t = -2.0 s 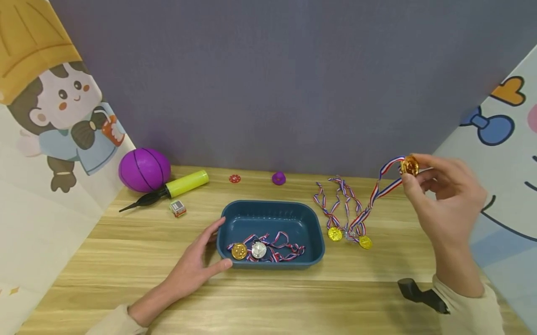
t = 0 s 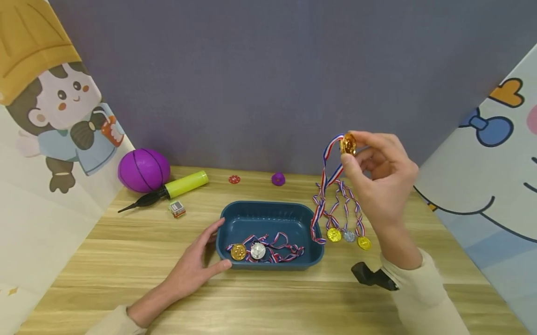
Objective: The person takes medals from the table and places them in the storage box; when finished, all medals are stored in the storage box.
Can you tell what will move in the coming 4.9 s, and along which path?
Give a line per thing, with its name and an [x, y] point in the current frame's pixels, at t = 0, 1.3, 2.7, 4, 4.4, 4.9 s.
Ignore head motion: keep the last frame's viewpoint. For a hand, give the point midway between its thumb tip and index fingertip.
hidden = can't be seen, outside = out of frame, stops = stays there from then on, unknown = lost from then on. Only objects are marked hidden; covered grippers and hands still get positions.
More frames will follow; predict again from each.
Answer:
bronze medal with striped ribbon: [348, 144] [296, 190] [271, 246] stops
right hand: [355, 143] [298, 192] [272, 249] [303, 234] [325, 236] [345, 240]

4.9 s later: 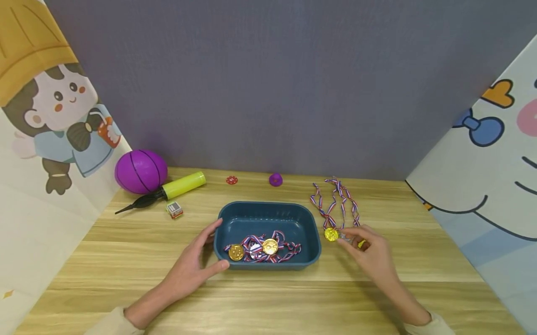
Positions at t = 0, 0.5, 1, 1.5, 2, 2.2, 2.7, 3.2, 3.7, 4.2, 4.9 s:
gold medal with striped ribbon: [362, 244] [362, 244] [361, 242] [360, 241] [362, 238] [364, 236] [376, 229] [389, 219] [393, 208] [395, 204] [392, 200]
right hand: [342, 240] [358, 242] [365, 246] [364, 247] [367, 243] [370, 240] [380, 233] [394, 221] [398, 209] [400, 205] [396, 200]

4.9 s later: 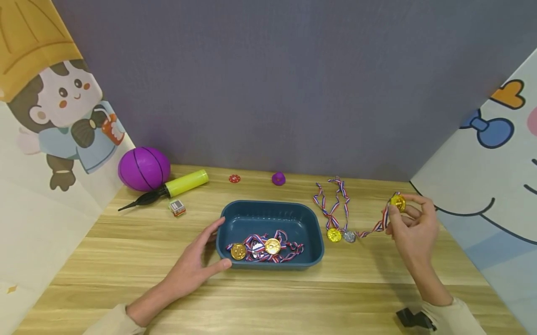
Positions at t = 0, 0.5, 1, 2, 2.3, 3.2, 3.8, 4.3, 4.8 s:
gold medal with striped ribbon: [397, 202] [392, 197] [375, 192] [349, 186] [334, 191] [302, 221] [294, 234] [291, 240] [289, 249]
right hand: [401, 202] [396, 198] [380, 193] [352, 185] [337, 190] [302, 224] [294, 237] [290, 244] [293, 243]

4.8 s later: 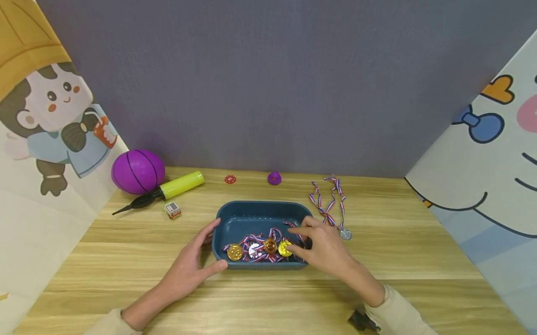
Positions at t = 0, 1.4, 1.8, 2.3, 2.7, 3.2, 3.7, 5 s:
silver medal with striped ribbon: [346, 234] [346, 234] [346, 234] [345, 234] [346, 233] [356, 224] [378, 219] [349, 232]
right hand: [290, 243] [339, 232] [346, 233] [347, 237] [348, 237] [359, 227] [380, 219] [352, 235]

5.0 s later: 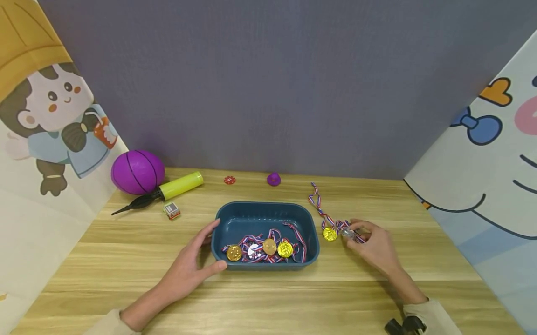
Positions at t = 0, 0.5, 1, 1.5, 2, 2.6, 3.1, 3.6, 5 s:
silver medal with striped ribbon: [348, 233] [349, 234] [352, 225] [344, 216] [326, 212] [292, 215] [284, 223] [290, 235] hidden
right hand: [351, 236] [352, 236] [355, 227] [346, 219] [329, 215] [294, 218] [284, 225] [291, 237] [326, 229]

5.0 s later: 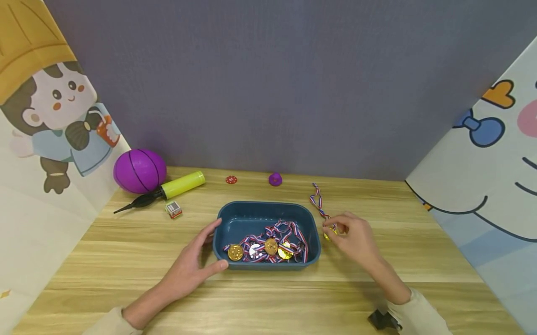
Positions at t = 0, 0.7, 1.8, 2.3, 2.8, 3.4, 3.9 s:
gold medal with striped ribbon: [328, 234] [330, 233] [336, 232] [338, 223] [345, 208] [354, 195] [358, 188]
right hand: [327, 229] [334, 237] [338, 235] [342, 227] [347, 210] [357, 198] [360, 190]

